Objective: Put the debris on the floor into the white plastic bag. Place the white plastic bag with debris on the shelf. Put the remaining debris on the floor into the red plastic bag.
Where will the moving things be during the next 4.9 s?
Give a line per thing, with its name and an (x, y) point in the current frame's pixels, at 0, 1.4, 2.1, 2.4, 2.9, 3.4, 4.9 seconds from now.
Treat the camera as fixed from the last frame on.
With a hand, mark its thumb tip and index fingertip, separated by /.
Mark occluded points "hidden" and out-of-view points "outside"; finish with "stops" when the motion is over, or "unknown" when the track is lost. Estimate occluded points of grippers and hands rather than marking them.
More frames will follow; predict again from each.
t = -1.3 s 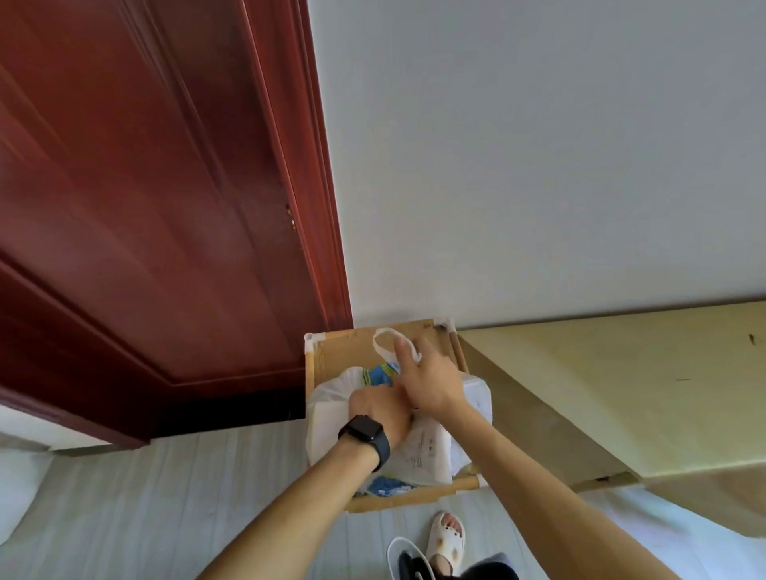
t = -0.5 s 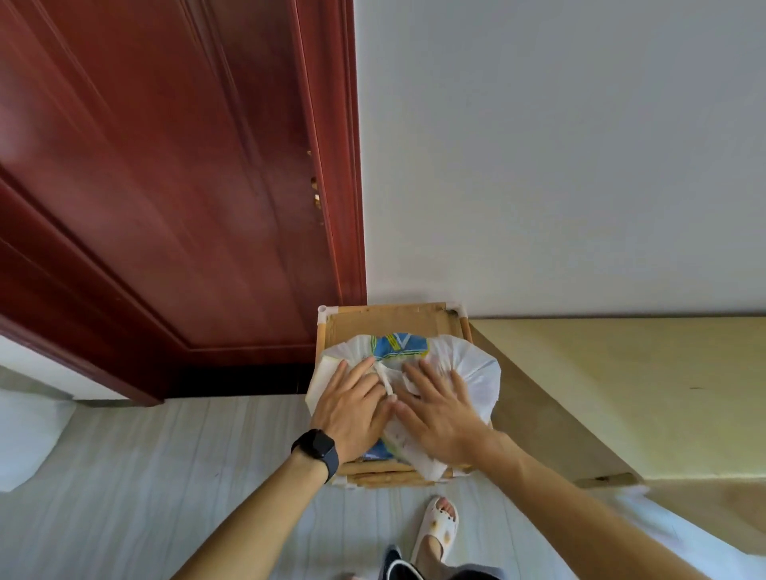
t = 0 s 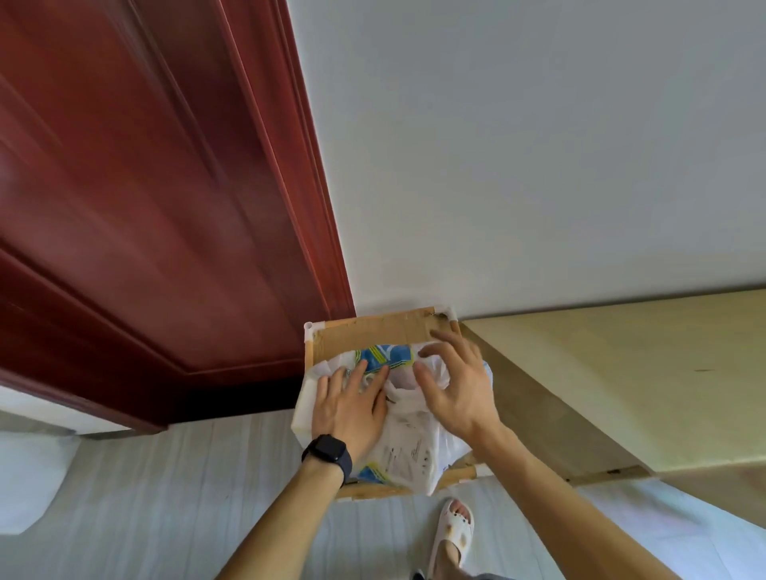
white plastic bag: (395, 416) (423, 432) hidden hidden hidden hidden hidden
left hand: (380, 394)/(382, 372) (703, 436)/(706, 371) unknown
right hand: (418, 359)/(423, 350) outside unknown

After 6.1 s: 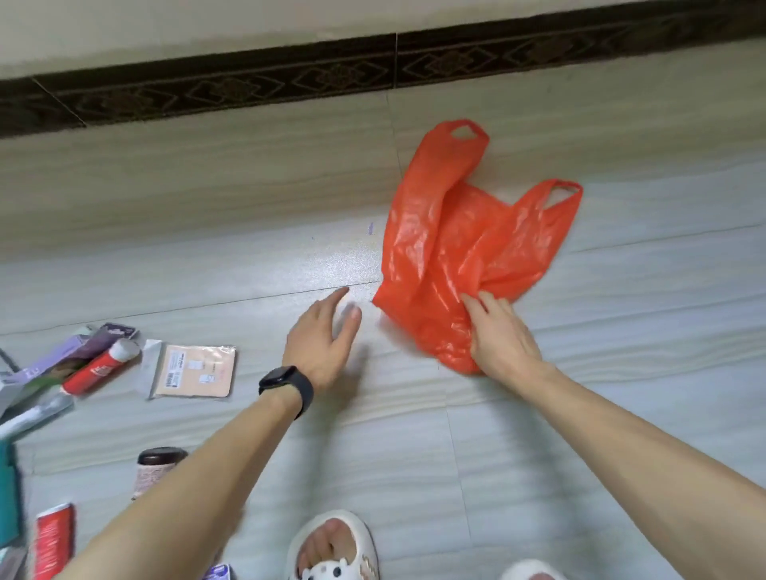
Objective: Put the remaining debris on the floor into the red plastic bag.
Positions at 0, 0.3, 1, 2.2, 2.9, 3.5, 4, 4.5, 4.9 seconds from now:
red plastic bag: (461, 257) (408, 300) (317, 122) (426, 340) outside outside (425, 542) (456, 463) (446, 349)
left hand: (357, 307)/(344, 283) (314, 237)/(249, 222) unknown
right hand: (476, 328)/(464, 291) (495, 319)/(441, 259) unknown

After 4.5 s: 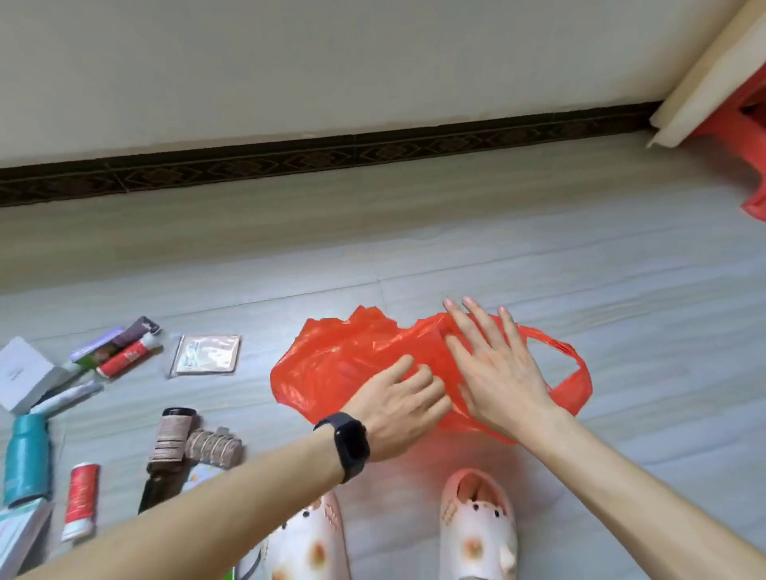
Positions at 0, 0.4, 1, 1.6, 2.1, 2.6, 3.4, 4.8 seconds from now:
red plastic bag: (401, 368) (398, 319) (380, 395) (413, 402) (412, 394) (417, 370) (407, 404) (377, 397)
left hand: (414, 408)/(427, 391) (362, 382)/(356, 352) (364, 402)/(372, 372) (304, 412)/(360, 358) (339, 388)/(366, 355) (415, 377)/(427, 364) (374, 396)/(403, 366) outside
right hand: (473, 378)/(456, 345) (503, 339)/(502, 326) (474, 370)/(456, 356) (536, 420)/(519, 366) (504, 416)/(493, 374) (436, 392)/(436, 382) (465, 429)/(447, 370) outside

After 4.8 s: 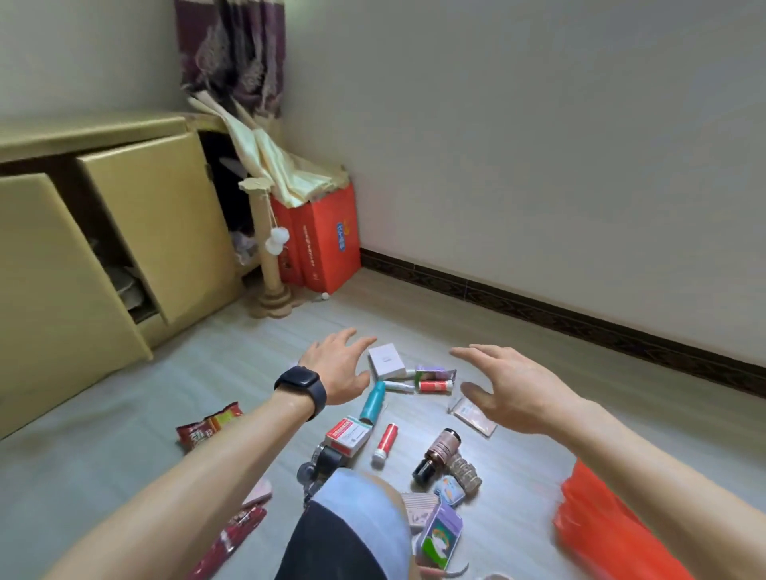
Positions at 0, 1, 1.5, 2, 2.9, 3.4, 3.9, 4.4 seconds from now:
round black case: hidden (362, 494) (415, 447) (678, 505) (543, 502) stops
purple and green box: (440, 535) (440, 542) (527, 480) (709, 556) (608, 572) stops
dark red snack packet: (227, 541) (227, 541) (227, 541) (227, 541) (227, 541) (227, 541) (216, 496) (269, 488)
white and red medicine box: (348, 434) (348, 434) (348, 434) (348, 434) (348, 434) (348, 434) (348, 434) (365, 427)
left hand: (371, 370)/(376, 331) (368, 507)/(375, 474) (421, 467)/(427, 431) (667, 531)/(685, 493) (527, 416)/(543, 405) (283, 443)/(284, 419) (254, 523)/(217, 487) (281, 506)/(276, 476)
right hand: (461, 380)/(449, 344) outside/(439, 517) (501, 482)/(536, 453) (677, 527)/(695, 561) (571, 454)/(565, 438) (395, 439)/(384, 414) (325, 455)/(333, 407) (357, 425)/(360, 401)

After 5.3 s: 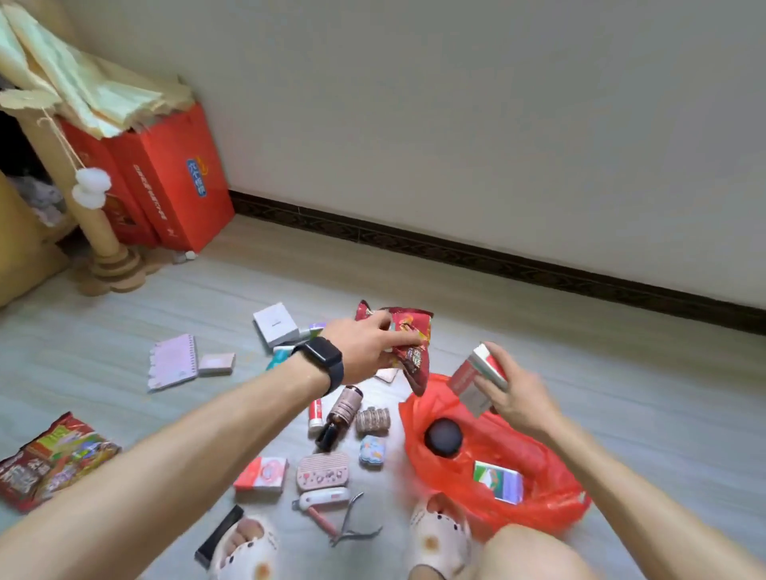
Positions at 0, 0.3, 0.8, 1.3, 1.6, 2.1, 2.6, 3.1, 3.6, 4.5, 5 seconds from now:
dark red snack packet: (401, 341) (477, 429) (479, 436) stops
white and red medicine box: (478, 378) (535, 458) (519, 422) (439, 430) stops
small red and pink box: (261, 475) (261, 475) (261, 475) (261, 475) (261, 475) (261, 475) (274, 470) (274, 461) (250, 392) (484, 449) (476, 467)
pink patterned oval case: (323, 470) (323, 470) (323, 470) (323, 470) (323, 470) (323, 470) (311, 470) (312, 476) (356, 406) (515, 455) (507, 456)
left hand: (403, 355)/(424, 334) (482, 438)/(499, 428) (472, 477)/(458, 454) (409, 457)/(421, 430) (359, 387)/(369, 358) (210, 408)/(222, 372) (265, 475)/(285, 436) (273, 467)/(279, 429) (251, 396)/(249, 364) (468, 467)/(470, 419) (433, 467)/(432, 458)
right hand: (475, 380)/(481, 348) (536, 454)/(547, 427) (523, 426)/(532, 399) (488, 472)/(478, 446) (459, 397)/(450, 371) (328, 404)/(315, 388) (319, 499)/(317, 467) (312, 495)/(302, 457) (342, 402)/(366, 405) (514, 468)/(527, 453) (505, 450)/(505, 453)

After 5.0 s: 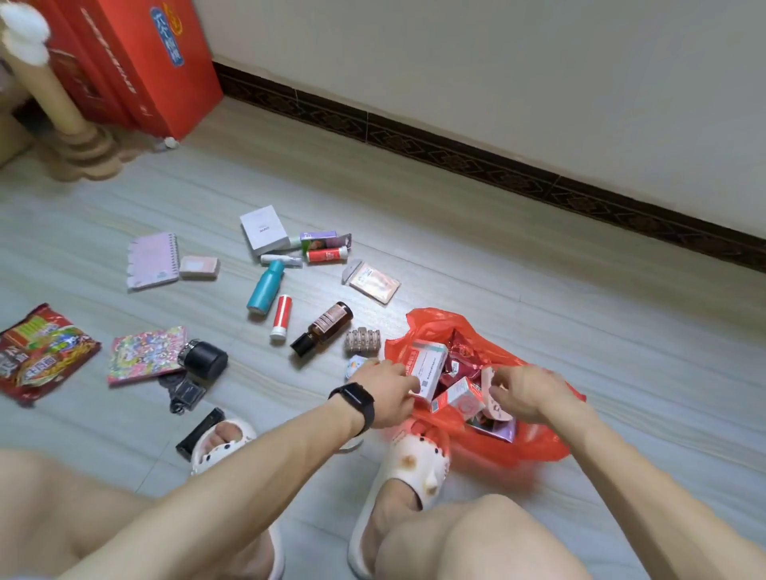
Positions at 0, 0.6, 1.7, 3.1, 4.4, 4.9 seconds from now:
small light blue case: (356, 367) (351, 368) (346, 385) (476, 414) (476, 414) hidden
metal cuticle nippers: (333, 440) (333, 440) (341, 425) hidden (447, 412) hidden
white and pink nail tools: (300, 419) (300, 419) (300, 419) (300, 419) (368, 419) (476, 436)
brown glass bottle: (322, 329) (322, 329) (322, 329) (322, 329) (311, 380) (421, 374)
left hand: (413, 397)/(414, 387) (303, 462)/(319, 411) (321, 426)/(324, 418) (336, 406)/(344, 382) (302, 399)/(303, 395) (413, 352)/(417, 362)
right hand: (495, 388)/(495, 390) (346, 382)/(343, 356) (339, 390)/(348, 376) (423, 407)/(419, 394) (360, 417)/(361, 394) (477, 427)/(479, 409)

